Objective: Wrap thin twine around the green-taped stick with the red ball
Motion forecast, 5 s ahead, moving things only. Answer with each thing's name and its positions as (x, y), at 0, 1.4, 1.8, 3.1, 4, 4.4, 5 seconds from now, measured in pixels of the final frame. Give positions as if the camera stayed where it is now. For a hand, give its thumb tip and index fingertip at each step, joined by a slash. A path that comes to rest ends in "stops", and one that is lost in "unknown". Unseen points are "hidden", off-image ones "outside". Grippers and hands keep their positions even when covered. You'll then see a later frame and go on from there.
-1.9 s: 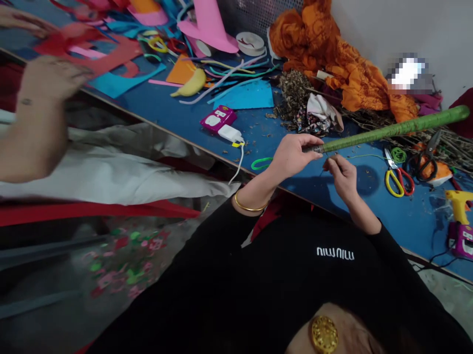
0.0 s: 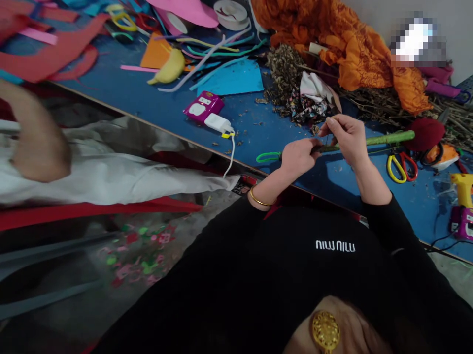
green-taped stick with red ball: (367, 142) (334, 133) (347, 133) (361, 146) (365, 145) (363, 149) (342, 145)
thin green twine: (373, 151) (379, 120) hidden (372, 155) (370, 152) (376, 157) (339, 141)
left hand: (317, 154)/(320, 146) (288, 143)/(293, 136) (289, 145)/(292, 137) (322, 154)/(326, 150) (317, 155)/(320, 148) (316, 155)/(322, 146) (310, 153)/(313, 147)
right hand: (323, 113)/(323, 131) (451, 112)/(453, 106) unknown

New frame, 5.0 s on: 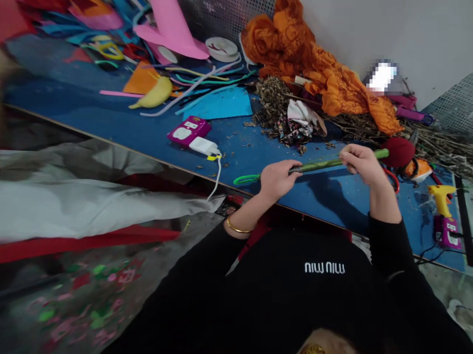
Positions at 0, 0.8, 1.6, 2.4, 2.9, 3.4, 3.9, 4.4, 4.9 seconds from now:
green-taped stick with red ball: (329, 163) (337, 148) (341, 152) (335, 165) (343, 164) (341, 165) (321, 163) (328, 155) (347, 138)
thin green twine: (325, 160) (374, 161) (352, 167) (343, 173) (369, 171) (374, 170) (370, 170) (380, 182) (352, 173)
left hand: (298, 172)/(302, 167) (279, 170)/(280, 163) (303, 172)/(305, 166) (301, 177)/(304, 172) (302, 178)/(304, 171) (301, 180)/(305, 174) (287, 175)/(290, 168) (271, 174)/(271, 168) (294, 168)/(295, 161)
right hand: (338, 153)/(342, 159) (371, 147)/(375, 153) (316, 174)/(309, 183) (302, 185)/(305, 194) (297, 142)/(297, 153) (292, 150)/(293, 157) (362, 154)/(365, 154) (383, 128)/(374, 141) (290, 176)/(292, 176)

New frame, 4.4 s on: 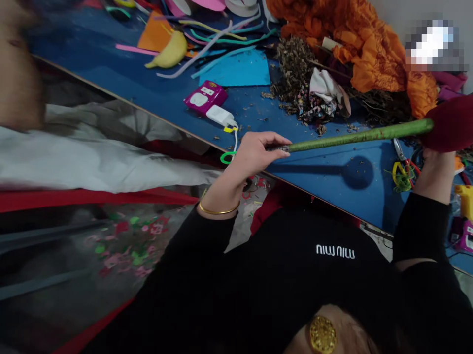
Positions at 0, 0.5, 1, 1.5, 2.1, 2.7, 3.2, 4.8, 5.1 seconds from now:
green-taped stick with red ball: (351, 139) (379, 122) (358, 142) (354, 150) (364, 151) (358, 153) (359, 154) (361, 138) (377, 123)
thin green twine: (401, 175) (375, 162) (374, 170) (372, 168) (380, 173) (383, 173) (384, 172) hidden (390, 165)
left hand: (288, 153)/(289, 146) (314, 149)/(315, 142) (316, 162)/(316, 155) (313, 163)/(317, 156) (314, 164)/(317, 159) (314, 165)/(317, 158) (314, 165)/(317, 154) (289, 161)/(290, 151) (311, 154)/(312, 145)
right hand: (417, 115)/(402, 130) (308, 158)/(308, 158) (331, 151)/(324, 164) (332, 149)/(330, 165) (329, 138)/(326, 153) (308, 123)/(311, 136) (308, 127)/(311, 138) unknown

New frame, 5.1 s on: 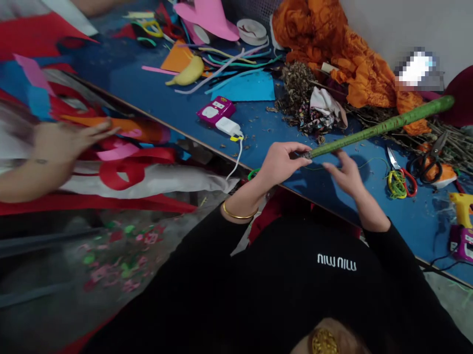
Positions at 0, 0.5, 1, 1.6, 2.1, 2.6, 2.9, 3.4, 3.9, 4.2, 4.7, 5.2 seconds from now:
green-taped stick with red ball: (370, 133) (360, 143) (353, 159) (363, 161) (356, 164) (361, 162) (335, 155) (331, 155) (343, 151) (361, 132) (358, 137) (355, 150)
thin green twine: (384, 171) (376, 164) (373, 171) (391, 183) (393, 182) (393, 182) (375, 174) (396, 138) (393, 176) (392, 176) (367, 162) (367, 167)
left hand: (310, 161)/(311, 153) (315, 165)/(318, 160) (316, 170)/(319, 166) (316, 174)/(317, 169) (313, 174)/(316, 165) (312, 173)/(317, 166) (301, 166)/(305, 158) (280, 169)/(283, 161) (286, 170)/(288, 162) (302, 164)/(305, 156) (309, 163)/(311, 157) (311, 167)/(316, 161)
right hand: (325, 159)/(327, 151) (330, 166)/(323, 175) (326, 170)/(325, 182) (324, 139)/(323, 154) (311, 136)/(314, 147) (316, 140)/(321, 149) (370, 147)/(372, 155) (440, 135)/(439, 132) (403, 133)/(399, 158) (344, 151)/(346, 142) (321, 167)/(313, 175) (326, 158)/(325, 170)

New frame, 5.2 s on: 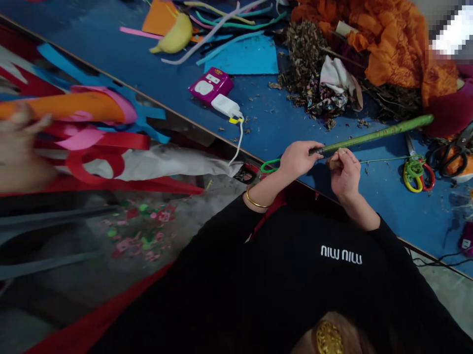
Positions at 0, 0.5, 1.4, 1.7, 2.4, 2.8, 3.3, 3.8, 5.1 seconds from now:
green-taped stick with red ball: (370, 138) (366, 147) (365, 150) (345, 150) (379, 146) (395, 124) (365, 138) (361, 149) (364, 151)
thin green twine: (384, 159) (386, 161) (409, 169) (413, 170) (410, 170) (396, 160) (387, 161) (383, 162) (407, 166)
left hand: (319, 156)/(324, 148) (319, 158)/(321, 155) (316, 160)/(322, 154) (313, 157)/(318, 150) (301, 158)/(304, 149) (323, 152)/(325, 142) (317, 157)/(323, 148) (319, 160)/(323, 154) (315, 161)/(320, 149)
right hand: (338, 147)/(335, 160) (334, 141)/(332, 158) (314, 127)/(314, 135) (346, 123)/(350, 136) (416, 129)/(415, 130) (322, 157)/(320, 160) (330, 155)/(324, 167) (334, 154)/(333, 170) (311, 125)/(314, 133)

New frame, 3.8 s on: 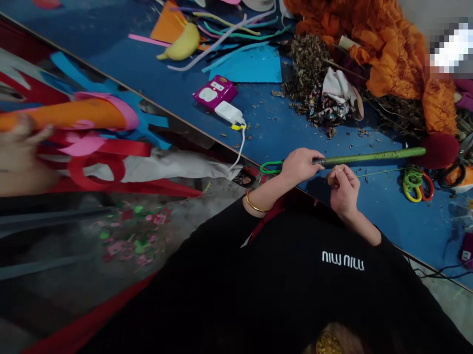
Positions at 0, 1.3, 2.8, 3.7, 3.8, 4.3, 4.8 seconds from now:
green-taped stick with red ball: (362, 157) (365, 159) (370, 129) (379, 136) (374, 142) (366, 156) (373, 158)
thin green twine: (384, 172) (407, 177) hidden (389, 172) (388, 173) (389, 171) (393, 176)
left hand: (320, 167)/(324, 161) (316, 168)/(321, 156) (287, 155)/(288, 147) (322, 159)/(323, 153) (322, 161)/(324, 155) (322, 166)/(325, 161) (321, 167)/(324, 158)
right hand: (336, 163)/(334, 179) (313, 133)/(316, 141) unknown

